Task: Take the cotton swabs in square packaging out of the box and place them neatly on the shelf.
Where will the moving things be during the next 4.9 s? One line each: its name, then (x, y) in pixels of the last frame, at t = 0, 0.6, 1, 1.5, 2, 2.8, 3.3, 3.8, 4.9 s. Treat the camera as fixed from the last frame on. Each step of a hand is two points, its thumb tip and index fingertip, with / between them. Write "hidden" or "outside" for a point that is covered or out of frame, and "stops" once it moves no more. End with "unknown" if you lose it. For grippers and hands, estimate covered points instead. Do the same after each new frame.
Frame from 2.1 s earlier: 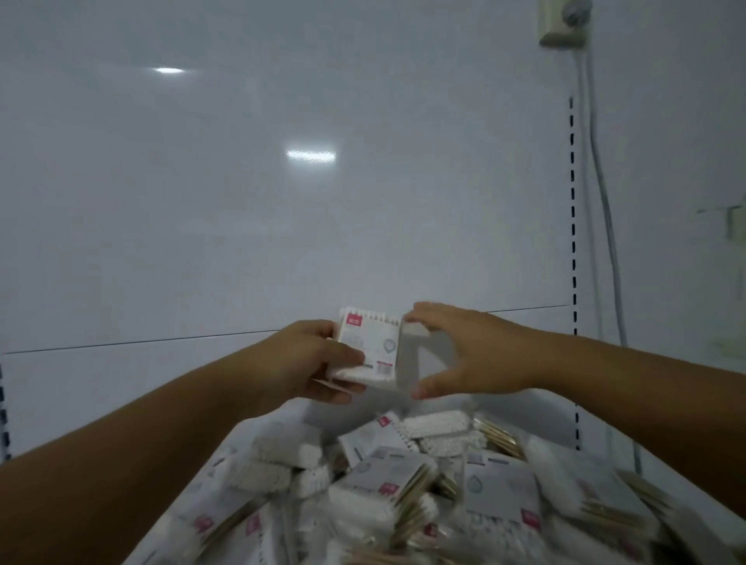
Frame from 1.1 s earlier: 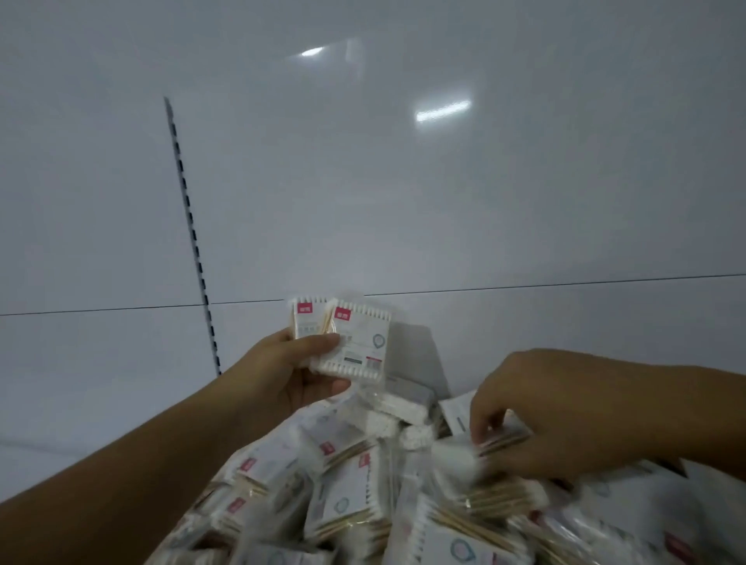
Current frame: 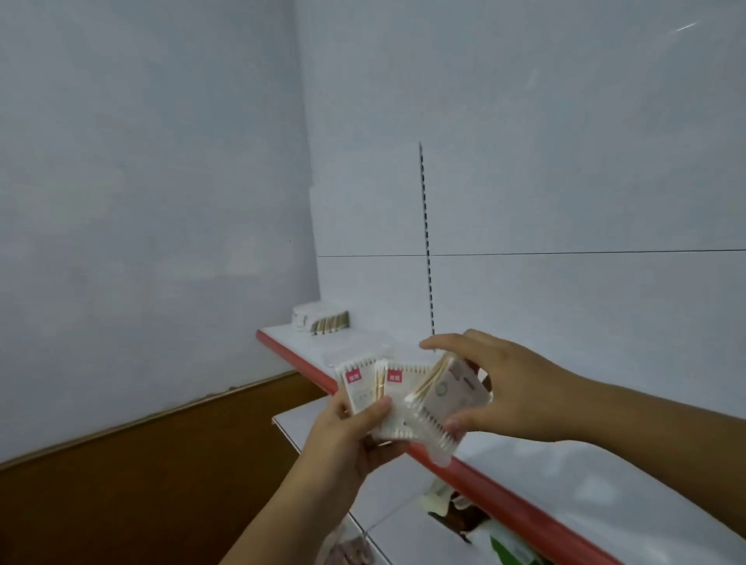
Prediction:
square cotton swab pack: (359, 388) (224, 339) (206, 315) (224, 300) (265, 302) (281, 307) (283, 311) (290, 301) hidden
square cotton swab pack: (402, 398) (253, 348) (227, 323) (240, 307) (274, 310) (288, 317) (297, 322) (275, 309) hidden
square cotton swab pack: (449, 402) (286, 335) (261, 317) (279, 306) (292, 317) (286, 318) (283, 319) hidden hidden
left hand: (395, 412)/(394, 390) (239, 348)/(248, 345) (212, 323)/(225, 323) (229, 306)/(237, 303) (266, 307)/(274, 306) (278, 312)/(290, 311) (280, 305)/(289, 308) (279, 298)/(288, 293) (342, 292)/(364, 292)
right hand: (441, 426)/(415, 350) (287, 333)/(291, 317) (265, 318)/(265, 305) (280, 305)/(285, 296) (288, 317)/(299, 312) (281, 304)/(291, 302) (294, 320)/(300, 313) (291, 302)/(293, 293) (344, 317)/(365, 302)

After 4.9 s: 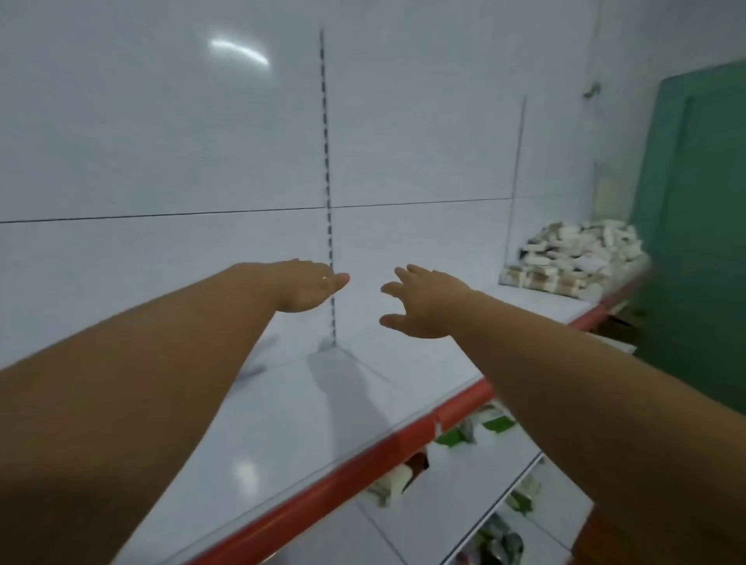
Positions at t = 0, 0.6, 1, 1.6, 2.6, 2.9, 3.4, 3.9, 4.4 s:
square cotton swab pack: hidden hidden hidden hidden (574, 199) (554, 210) (568, 207) (594, 223) (631, 268)
square cotton swab pack: hidden hidden hidden hidden (589, 220) (580, 224) (595, 201) (599, 215) (626, 248)
left hand: (346, 277)/(334, 273) (587, 249)/(570, 234) (628, 243)/(615, 231) (596, 219)/(582, 214) (578, 194)/(569, 199) (558, 206)/(551, 209) (576, 211)/(561, 209) (595, 225)/(578, 219) (622, 260)/(607, 257)
right hand: (380, 318)/(380, 281) (666, 297)/(655, 266) (707, 256)/(695, 235) (656, 221)/(646, 212) (581, 202)/(579, 196) (571, 230)/(561, 228) (587, 213)/(579, 204) (598, 224)/(579, 212) (604, 215)/(579, 217)

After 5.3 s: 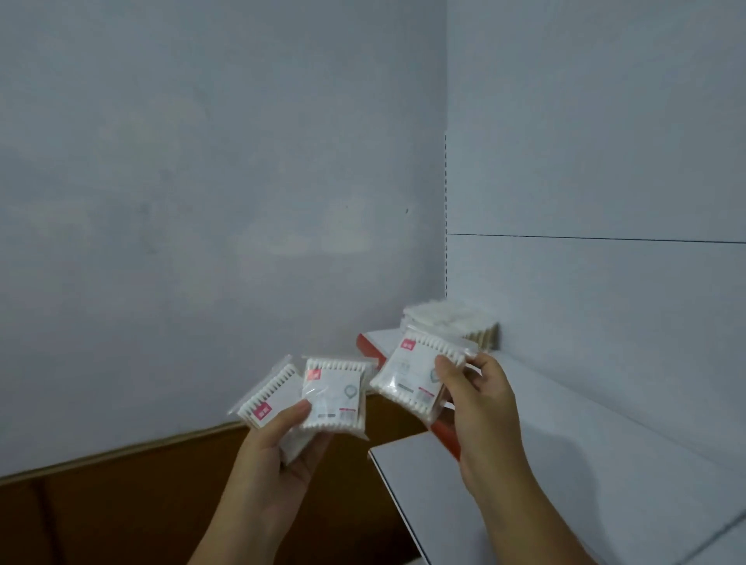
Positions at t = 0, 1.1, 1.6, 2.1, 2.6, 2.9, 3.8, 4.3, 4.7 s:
square cotton swab pack: (275, 405) (349, 305) (392, 297) (384, 302) (419, 326) (430, 333) hidden hidden hidden
square cotton swab pack: (335, 395) (364, 304) (387, 293) (390, 319) (392, 319) (392, 319) hidden hidden hidden
square cotton swab pack: (420, 373) (416, 330) (409, 344) (409, 344) hidden hidden hidden hidden hidden
left hand: (313, 411)/(303, 390) (357, 309)/(363, 305) (395, 305)/(403, 299) (380, 286)/(393, 294) (402, 342)/(426, 317) (416, 332)/(435, 311) (533, 324)/(585, 314) unknown
right hand: (436, 358)/(447, 350) (395, 308)/(405, 307) (393, 278)/(406, 290) (404, 317)/(415, 315) (422, 318)/(429, 315) (431, 326)/(440, 322) (541, 371)/(605, 340) unknown

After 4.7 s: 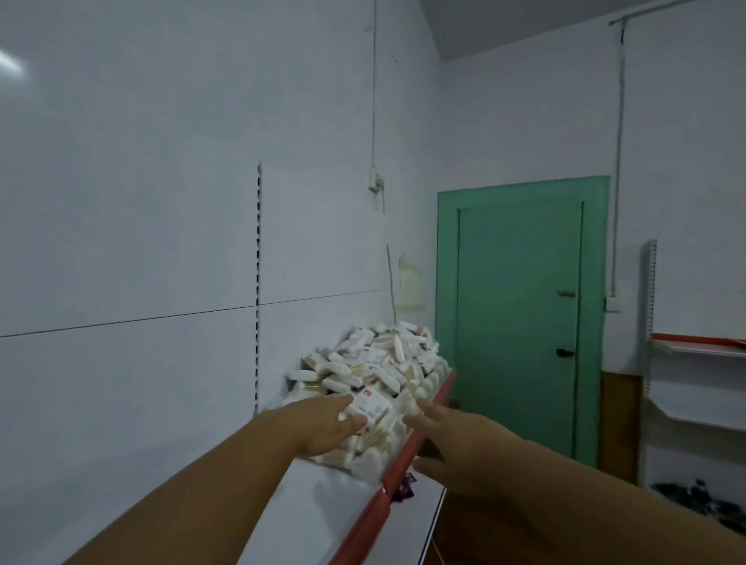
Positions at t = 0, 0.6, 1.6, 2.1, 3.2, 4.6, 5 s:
square cotton swab pack: hidden hidden (283, 342) (269, 355) (280, 342) outside hidden
square cotton swab pack: hidden hidden (307, 394) (302, 397) (306, 342) outside hidden
left hand: (366, 416)/(353, 391) (340, 363)/(331, 370) (276, 347)/(274, 335) (261, 344)/(267, 339) (301, 347)/(284, 333) outside unknown
right hand: (414, 456)/(397, 405) (389, 367)/(384, 357) (317, 356)/(310, 350) (312, 404)/(288, 394) (311, 323)/(302, 310) outside unknown

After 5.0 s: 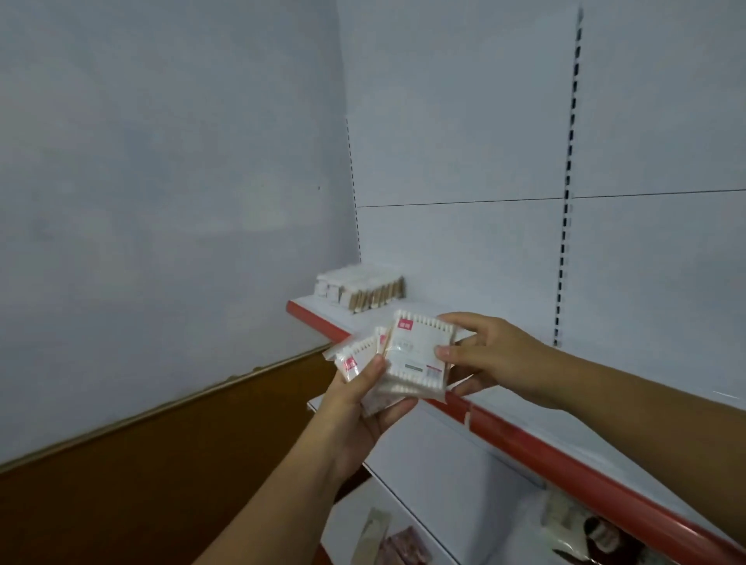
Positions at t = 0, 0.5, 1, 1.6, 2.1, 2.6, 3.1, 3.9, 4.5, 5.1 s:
square cotton swab pack: (354, 366) (263, 303) (256, 272) (289, 272) (292, 273) (327, 281) (334, 295) hidden hidden hidden
square cotton swab pack: (384, 361) (291, 305) (274, 273) (294, 275) (326, 294) (327, 295) (327, 295) hidden hidden hidden
square cotton swab pack: (418, 353) (318, 293) (308, 280) hidden hidden hidden hidden hidden hidden hidden
left hand: (390, 359)/(389, 341) (288, 311)/(287, 301) (265, 278)/(271, 267) (291, 283)/(300, 274) (292, 274)/(295, 269) (314, 275)/(326, 254) (329, 297)/(348, 277) (724, 386)/outside unknown
right hand: (433, 352)/(425, 326) (326, 297)/(322, 290) (313, 280)/(312, 272) (293, 262)/(306, 257) (324, 290)/(332, 284) (332, 278)/(332, 271) (333, 288)/(352, 282) outside unknown

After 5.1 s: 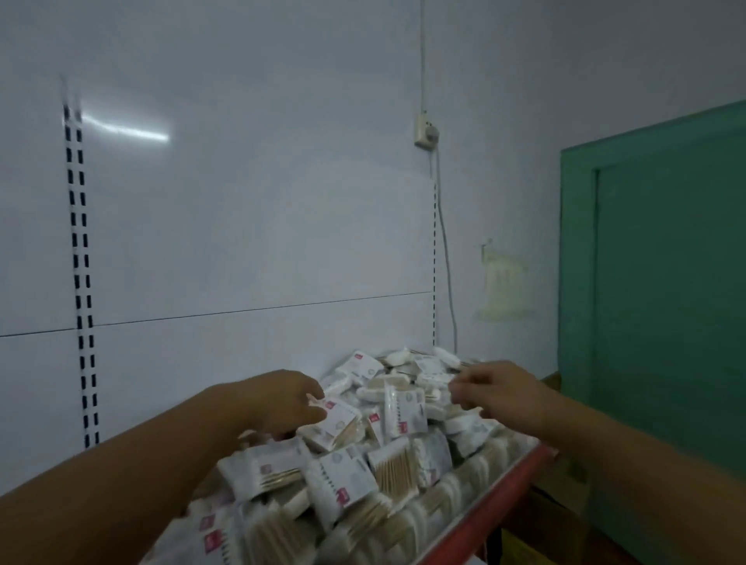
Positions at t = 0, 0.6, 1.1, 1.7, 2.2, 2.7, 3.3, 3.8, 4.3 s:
square cotton swab pack: hidden (326, 391) (234, 343) (239, 311) (308, 312) (245, 333) hidden hidden hidden
square cotton swab pack: hidden (238, 428) (238, 428) (274, 310) (308, 341) (246, 375) hidden hidden hidden
square cotton swab pack: hidden hidden hidden (357, 371) (357, 371) (346, 353) hidden hidden hidden
left hand: (331, 408)/(327, 392) (301, 354)/(300, 356) (234, 349)/(230, 335) (261, 301)/(251, 299) (326, 334)/(321, 331) (274, 354)/(257, 359) unknown
right hand: (448, 393)/(446, 399) (336, 386)/(328, 379) (260, 345)/(252, 316) (299, 323)/(293, 310) (348, 342)/(357, 339) (338, 355)/(343, 332) unknown

